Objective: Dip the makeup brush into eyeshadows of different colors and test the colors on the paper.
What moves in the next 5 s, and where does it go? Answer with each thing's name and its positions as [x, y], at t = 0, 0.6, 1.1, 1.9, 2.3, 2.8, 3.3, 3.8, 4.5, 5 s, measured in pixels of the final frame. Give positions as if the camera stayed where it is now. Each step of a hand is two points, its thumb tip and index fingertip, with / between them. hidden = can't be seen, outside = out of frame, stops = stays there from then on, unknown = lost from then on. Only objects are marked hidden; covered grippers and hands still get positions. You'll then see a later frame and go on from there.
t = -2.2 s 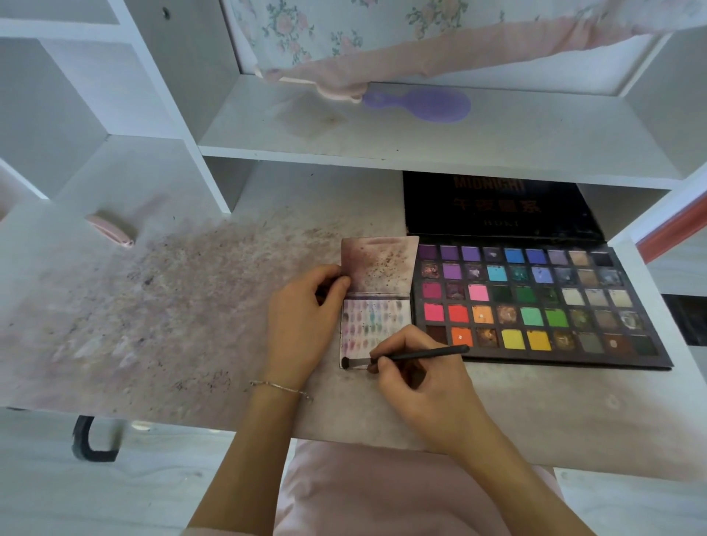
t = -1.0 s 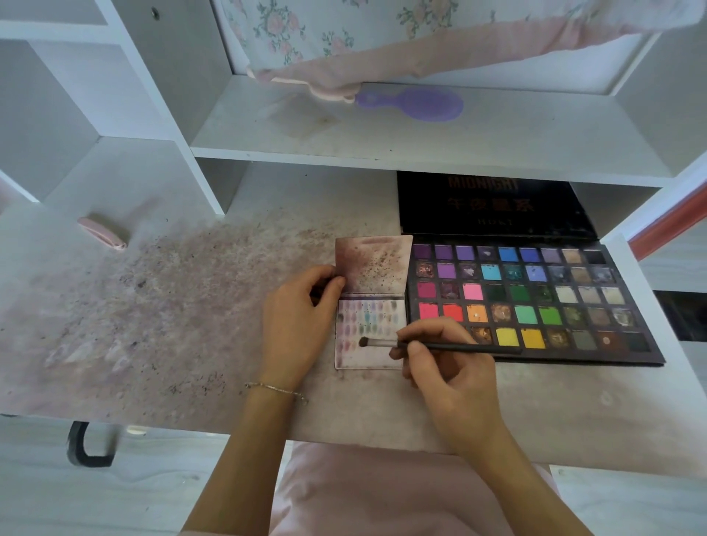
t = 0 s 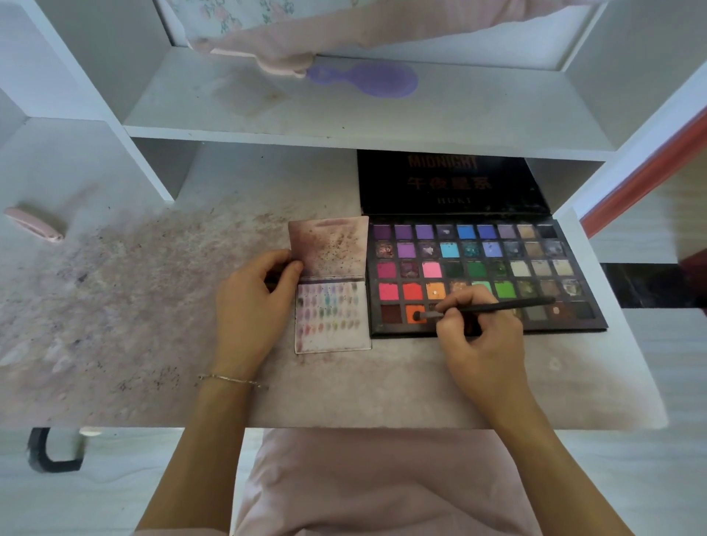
black makeup brush: [484, 307] [481, 308] [373, 332] [366, 338] [365, 336] [367, 339] [497, 302] [517, 301] [510, 305] [449, 319]
right hand: [440, 312]/[435, 314] [437, 306]/[435, 303] [341, 338]/[339, 338] [331, 347]/[332, 352] [330, 345]/[331, 349] [333, 348]/[332, 351] [450, 288]/[440, 280] [472, 300]/[467, 304] [466, 303]/[463, 310] [406, 322]/[397, 325]

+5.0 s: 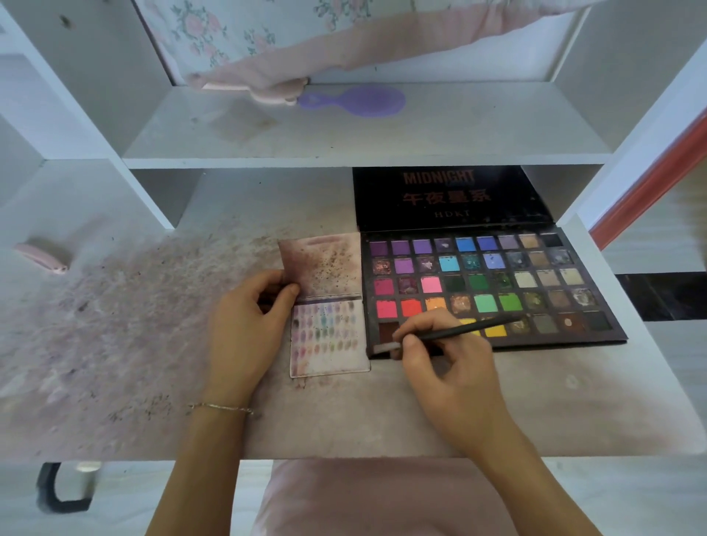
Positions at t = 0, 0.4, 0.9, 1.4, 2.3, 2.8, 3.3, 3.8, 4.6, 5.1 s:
black makeup brush: [445, 333] [376, 345] [364, 353] [363, 356] [481, 321] [553, 341] [537, 340] [558, 343] [384, 343] [380, 347]
right hand: [400, 338]/[391, 342] [335, 352]/[338, 357] [328, 362]/[328, 364] [326, 366]/[326, 369] [435, 312]/[416, 302] [492, 322]/[497, 324] [483, 330]/[488, 335] [497, 328]/[493, 330] [353, 351]/[351, 343] [349, 354]/[351, 357]

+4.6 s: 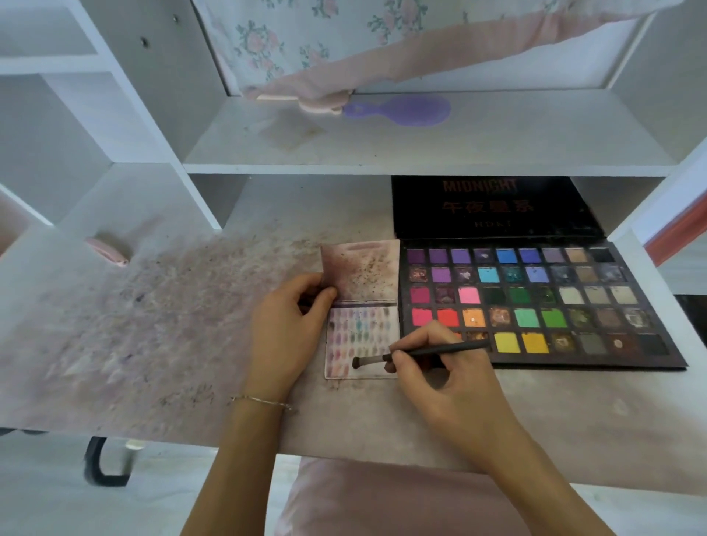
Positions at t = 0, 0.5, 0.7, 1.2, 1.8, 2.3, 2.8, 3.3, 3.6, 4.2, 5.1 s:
black makeup brush: [421, 351] [416, 355] [415, 356] [414, 356] [421, 357] [507, 345] [638, 346] [627, 346] [627, 349] [550, 334] [422, 356]
right hand: [390, 357]/[388, 349] [385, 359]/[386, 363] [385, 360]/[387, 362] [383, 361]/[385, 364] [392, 360]/[389, 361] [456, 330]/[448, 318] [567, 326]/[566, 326] [557, 335]/[558, 346] [562, 337]/[559, 341] [496, 331]/[495, 323] [387, 363]/[380, 362]

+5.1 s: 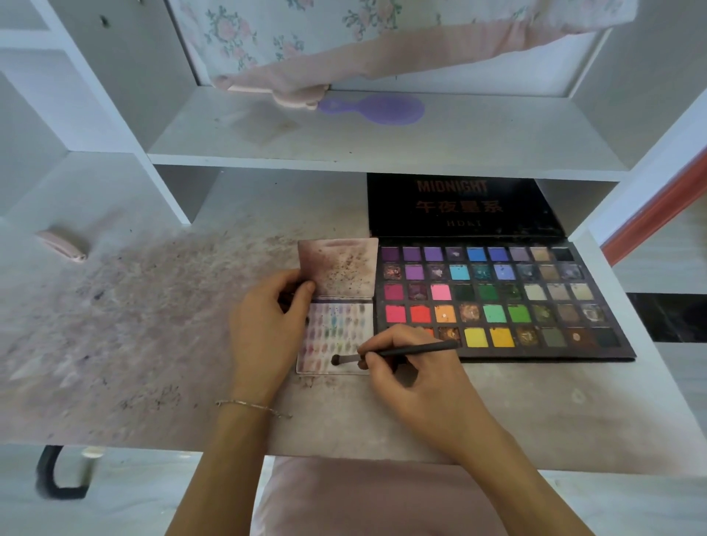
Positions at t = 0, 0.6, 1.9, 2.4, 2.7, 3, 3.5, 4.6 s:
black makeup brush: [395, 351] [393, 354] [629, 342] [608, 337] [602, 339] [611, 344] [476, 339] [397, 351]
right hand: [360, 359]/[353, 358] [360, 359]/[351, 359] [569, 329]/[565, 331] [547, 329]/[542, 332] [543, 332]/[538, 331] [551, 336]/[543, 333] [426, 336]/[419, 340] [361, 358]/[355, 357]

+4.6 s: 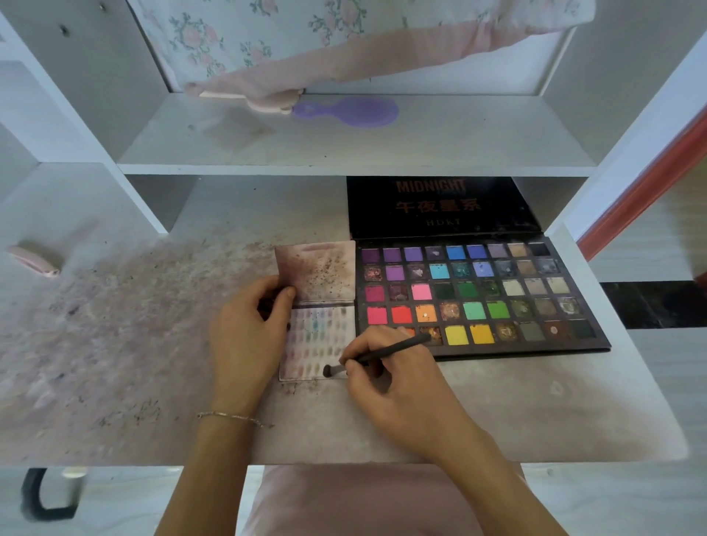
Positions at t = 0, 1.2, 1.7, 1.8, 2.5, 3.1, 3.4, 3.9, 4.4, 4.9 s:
black makeup brush: [378, 354] [478, 337] [622, 355] [618, 355] [607, 349] [481, 359] [405, 350] [391, 360] [391, 356] [409, 353]
right hand: [342, 362]/[336, 362] [425, 320]/[415, 319] [558, 330]/[557, 325] [558, 329]/[556, 327] [549, 333]/[551, 336] [429, 353]/[420, 353] [362, 356]/[362, 358] [353, 369]/[352, 371] [350, 364]/[351, 369] [365, 357]/[362, 361]

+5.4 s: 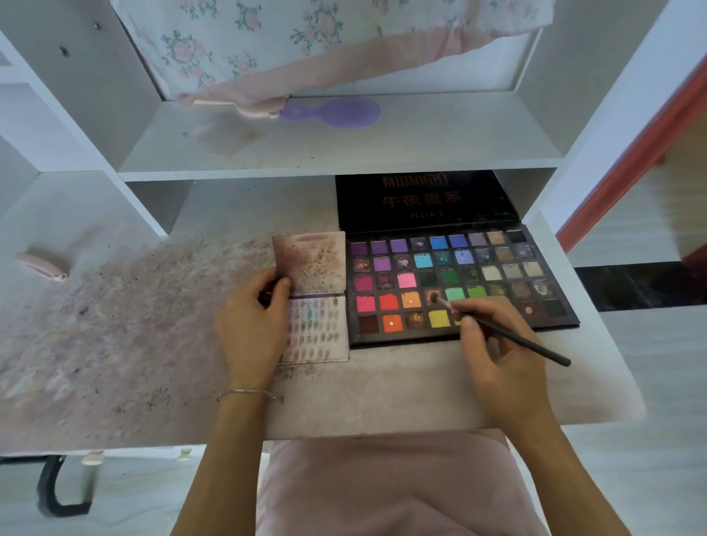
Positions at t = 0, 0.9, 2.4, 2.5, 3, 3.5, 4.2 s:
black makeup brush: [500, 329] [594, 330] [382, 341] [383, 343] [381, 343] [422, 328] [623, 334]
right hand: [458, 317]/[450, 304] [552, 313]/[547, 309] [353, 348]/[350, 350] [351, 351]/[349, 354] [351, 349]/[347, 351] [384, 327]/[372, 324] [584, 315]/[580, 307]

